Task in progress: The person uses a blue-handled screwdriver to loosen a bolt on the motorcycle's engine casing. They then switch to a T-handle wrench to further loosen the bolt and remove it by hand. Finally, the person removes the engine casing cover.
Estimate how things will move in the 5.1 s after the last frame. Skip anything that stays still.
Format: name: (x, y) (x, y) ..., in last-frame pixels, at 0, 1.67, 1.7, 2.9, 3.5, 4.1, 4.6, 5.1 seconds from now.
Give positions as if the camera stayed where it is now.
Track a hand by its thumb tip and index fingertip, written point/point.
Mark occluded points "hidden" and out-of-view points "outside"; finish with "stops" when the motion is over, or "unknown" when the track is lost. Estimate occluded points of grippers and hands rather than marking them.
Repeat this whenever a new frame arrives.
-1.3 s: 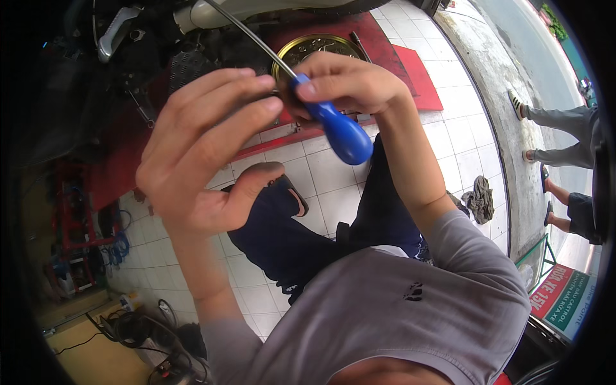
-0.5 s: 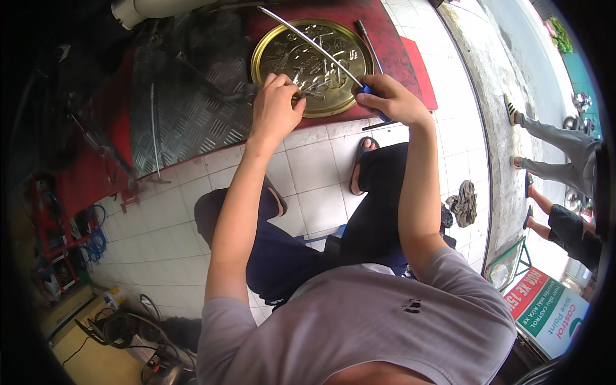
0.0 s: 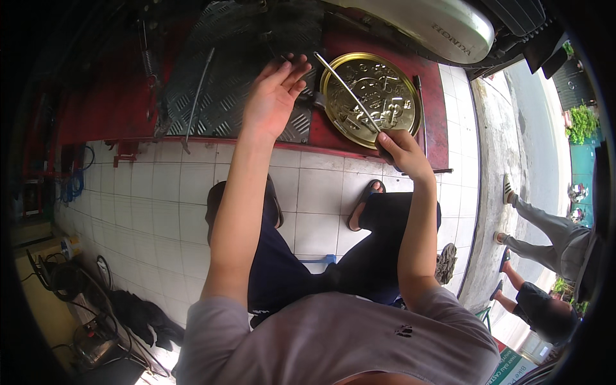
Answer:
blue-handled screwdriver: (373, 125) (355, 126) (355, 126) (379, 175) (471, 151) (422, 52) outside outside
small dark screw: (291, 60) (281, 64) (281, 64) (304, 54) outside outside hidden hidden
left hand: (286, 63)/(291, 57) (273, 67)/(282, 61) (274, 67)/(283, 61) (292, 55)/(308, 54) outside outside outside outside
right hand: (377, 134)/(383, 155) (358, 133)/(369, 152) (358, 133)/(368, 152) (402, 215)/(404, 200) (435, 270)/(473, 228) (383, 196)/(434, 169) (253, 45)/outside unknown

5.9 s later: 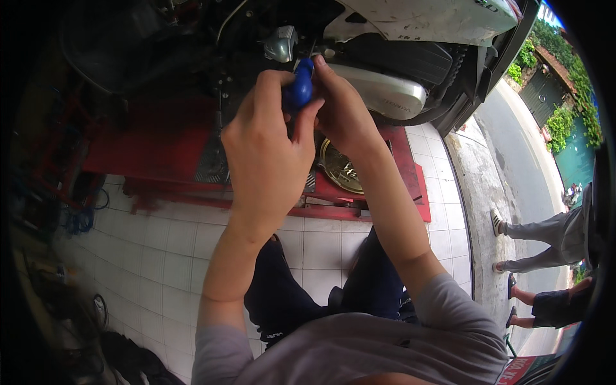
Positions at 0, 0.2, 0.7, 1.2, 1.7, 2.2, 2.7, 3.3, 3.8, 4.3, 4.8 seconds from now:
blue-handled screwdriver: (306, 65) (303, 83) (303, 71) (310, 69) (306, 62) (308, 62) (305, 63) (315, 62) (321, 65) (313, 67) (317, 63)
left hand: (306, 97)/(298, 84) (309, 106)/(311, 89) (304, 108)/(293, 81) (305, 112)/(307, 78) (302, 105)/(316, 83) (313, 107)/(323, 84) (312, 107)/(319, 87) (335, 103)/(303, 88) (325, 103)/(317, 72) (319, 108)/(330, 84) (335, 94)/(310, 100)
right hand: (317, 58)/(303, 85) (314, 59)/(305, 85) (315, 60)/(297, 78) (318, 63)/(307, 80) (314, 64)/(307, 82) (321, 55)/(317, 77) (320, 56)/(314, 81) (330, 59)/(304, 61) (327, 50)/(318, 69) (320, 54)/(321, 80) (325, 51)/(315, 77)

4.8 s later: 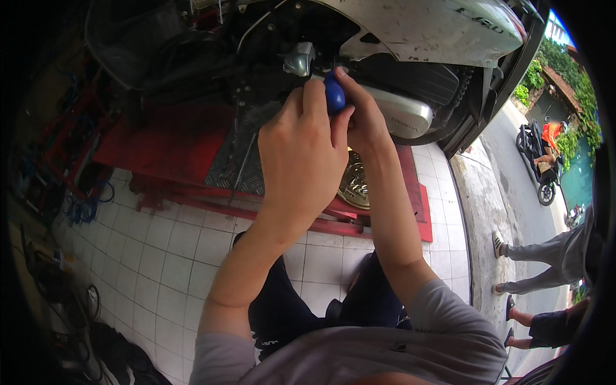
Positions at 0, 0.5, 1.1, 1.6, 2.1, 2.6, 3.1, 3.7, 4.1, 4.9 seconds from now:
blue-handled screwdriver: (332, 79) (329, 89) (333, 85) (340, 86) (345, 69) (335, 75) (325, 78) (327, 85) (315, 84) (324, 85)
left hand: (347, 108)/(325, 112) (345, 117)/(323, 94) (333, 116)/(322, 88) (360, 114)/(338, 111) (345, 106)/(331, 75) (340, 106)/(332, 86) (342, 106)/(314, 89) (333, 109)/(322, 86) (326, 106)/(298, 105) (338, 121)/(309, 107)
right hand: (340, 68)/(329, 92) (333, 72)/(323, 87) (333, 77)/(330, 100) (340, 76)/(340, 106) (356, 65)/(352, 84) (342, 68)/(337, 98) (336, 73)/(316, 82) (331, 74)/(318, 92) (324, 77)/(308, 92) (330, 75)/(311, 92)

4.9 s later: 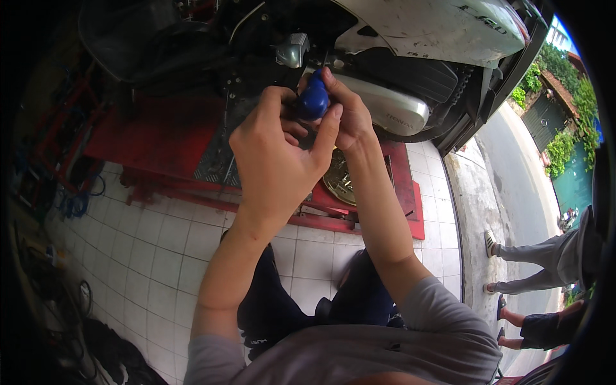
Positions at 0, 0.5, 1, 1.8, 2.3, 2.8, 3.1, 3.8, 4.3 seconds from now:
blue-handled screwdriver: (319, 77) (326, 82) (325, 71) (317, 74) (328, 77) (311, 72) (299, 98) (440, 216) (400, 197)
left hand: (332, 115)/(301, 100) (327, 113)/(322, 87) (324, 106)/(324, 84) (310, 116)/(327, 101) (348, 109)/(310, 106) (302, 102)/(308, 82) (286, 117)/(311, 86) (341, 185)/(343, 180) (333, 187)/(336, 181)
right hand: (325, 67)/(305, 84) (326, 62)/(323, 89) (336, 66)/(329, 86) (329, 71)/(325, 91) (338, 68)/(321, 77) (313, 64)/(308, 79) (314, 86)/(301, 110) (446, 227)/(443, 227) (398, 204)/(404, 207)

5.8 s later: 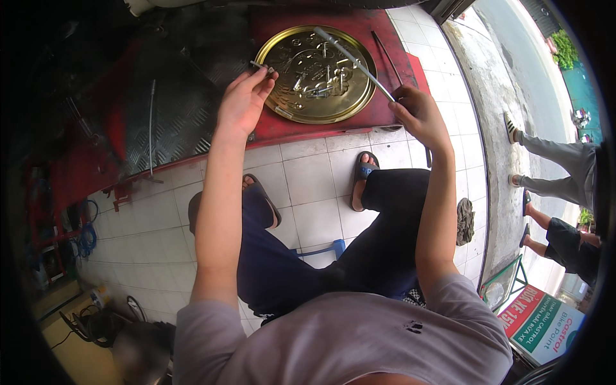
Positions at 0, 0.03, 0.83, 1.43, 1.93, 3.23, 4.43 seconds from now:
T-handle wrench with black crossbar: (377, 85) (372, 93) (394, 90) (388, 84) (390, 88) stops
silver T-handle socket wrench: (151, 127) (151, 127) (151, 127) (150, 140) (218, 137) (288, 140) (287, 140)
long silver bolt: (262, 66) (257, 66) hidden hidden hidden (210, 89) (199, 84)
left hand: (262, 69)/(266, 69) (259, 69)/(262, 68) (174, 110)/(168, 113) (156, 145)/(153, 149) (230, 154)/(229, 166) (202, 84)/(216, 74) (198, 85)/(211, 78)
right hand: (393, 106)/(395, 103) (389, 112)/(391, 108) (398, 99)/(400, 96) (389, 86)/(395, 85) (305, 127)/(312, 131) (302, 151)/(326, 170) (304, 147)/(328, 173)

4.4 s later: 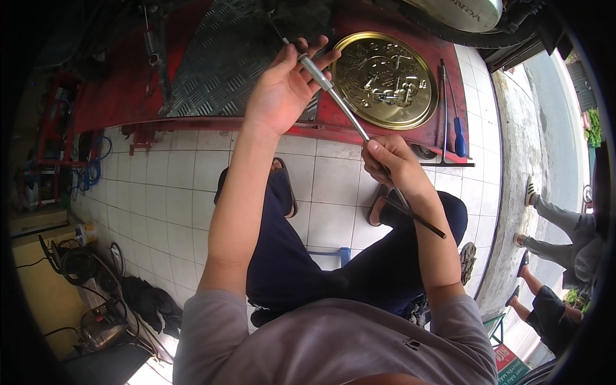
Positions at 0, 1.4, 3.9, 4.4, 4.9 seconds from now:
silver T-handle socket wrench: (358, 127) (344, 134) (350, 124) (339, 114) (288, 41)
long silver bolt: (290, 45) (288, 46) (312, 26) (317, 1) hidden
right hand: (368, 140)/(382, 171) (350, 148)/(360, 167) (351, 135)/(350, 130) (336, 125)/(338, 123) (282, 63)/(273, 81)

